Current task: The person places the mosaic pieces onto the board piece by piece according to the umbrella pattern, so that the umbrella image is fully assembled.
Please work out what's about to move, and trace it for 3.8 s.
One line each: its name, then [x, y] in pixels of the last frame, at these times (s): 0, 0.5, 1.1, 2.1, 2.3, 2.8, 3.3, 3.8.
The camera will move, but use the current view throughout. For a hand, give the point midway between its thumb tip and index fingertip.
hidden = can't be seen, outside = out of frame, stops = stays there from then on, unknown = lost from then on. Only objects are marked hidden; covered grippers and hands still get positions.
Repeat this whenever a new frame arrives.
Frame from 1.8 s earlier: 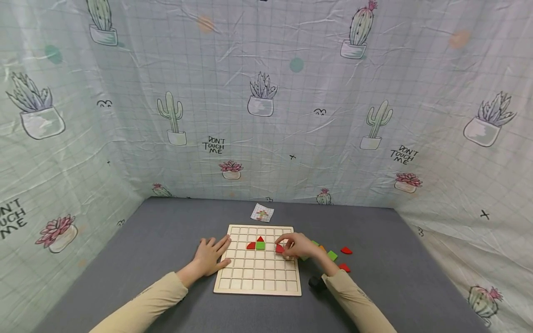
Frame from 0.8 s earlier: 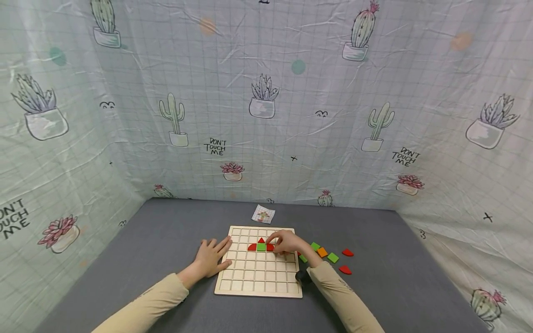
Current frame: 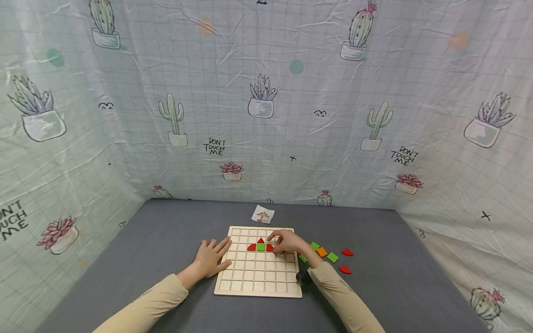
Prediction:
right hand: [269, 247] [276, 247] [301, 251] [346, 253] stops

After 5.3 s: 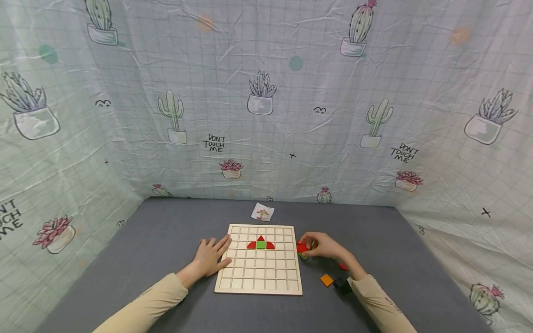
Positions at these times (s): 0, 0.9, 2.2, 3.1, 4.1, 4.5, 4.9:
red quarter-circle tile: [302, 248] [264, 247] [241, 251] stops
right hand: [300, 251] [260, 250] [240, 253] [242, 253] [281, 244] [301, 247] [316, 249]

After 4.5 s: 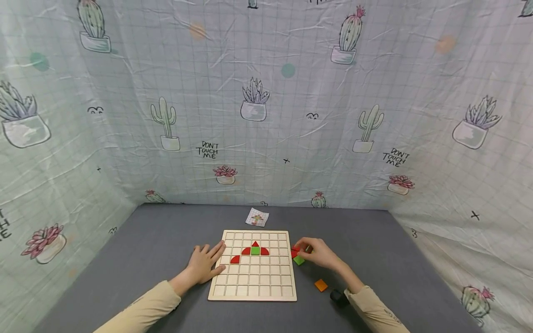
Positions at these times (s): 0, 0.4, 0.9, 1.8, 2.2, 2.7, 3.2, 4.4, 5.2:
green square tile: [327, 259] [327, 259] [327, 259] [327, 259] [327, 259] [327, 259] [326, 257] [297, 254] [274, 257]
right hand: [295, 253] [310, 253] [320, 256] [327, 260] [328, 261] [329, 261] [328, 258] [298, 257] [276, 260]

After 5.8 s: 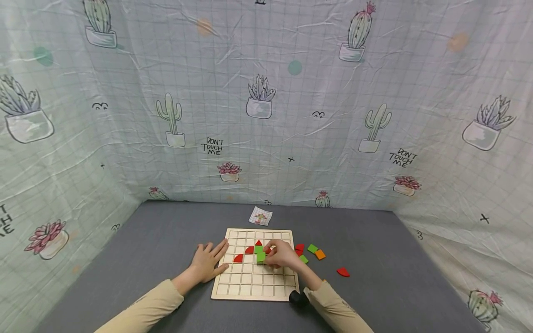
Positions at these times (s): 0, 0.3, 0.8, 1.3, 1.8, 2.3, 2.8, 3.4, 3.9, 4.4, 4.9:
green square tile: [261, 257] [254, 256] [248, 257] stops
right hand: [262, 259] [255, 258] [249, 259] [250, 259] [252, 257] [268, 260] [299, 269] [323, 284] [326, 286] stops

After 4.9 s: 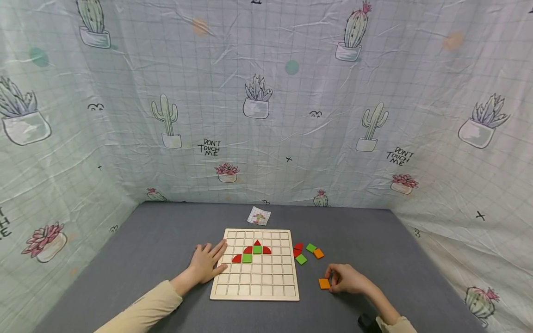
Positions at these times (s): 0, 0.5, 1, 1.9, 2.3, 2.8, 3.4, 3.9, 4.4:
orange square tile: [324, 283] [322, 281] [315, 278] [289, 267] [276, 263] [264, 258] [258, 258] stops
right hand: [326, 287] [325, 284] [317, 279] [290, 269] [277, 265] [266, 260] [259, 260] stops

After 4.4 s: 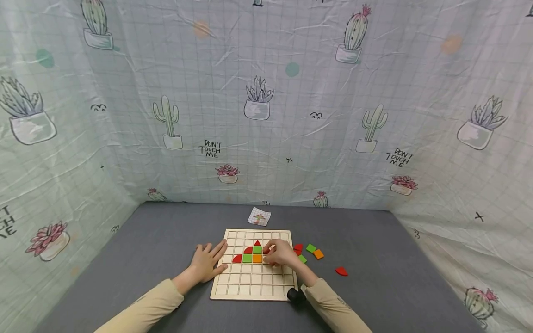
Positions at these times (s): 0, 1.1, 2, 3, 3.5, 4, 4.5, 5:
right hand: [262, 258] [299, 252] [318, 247] stops

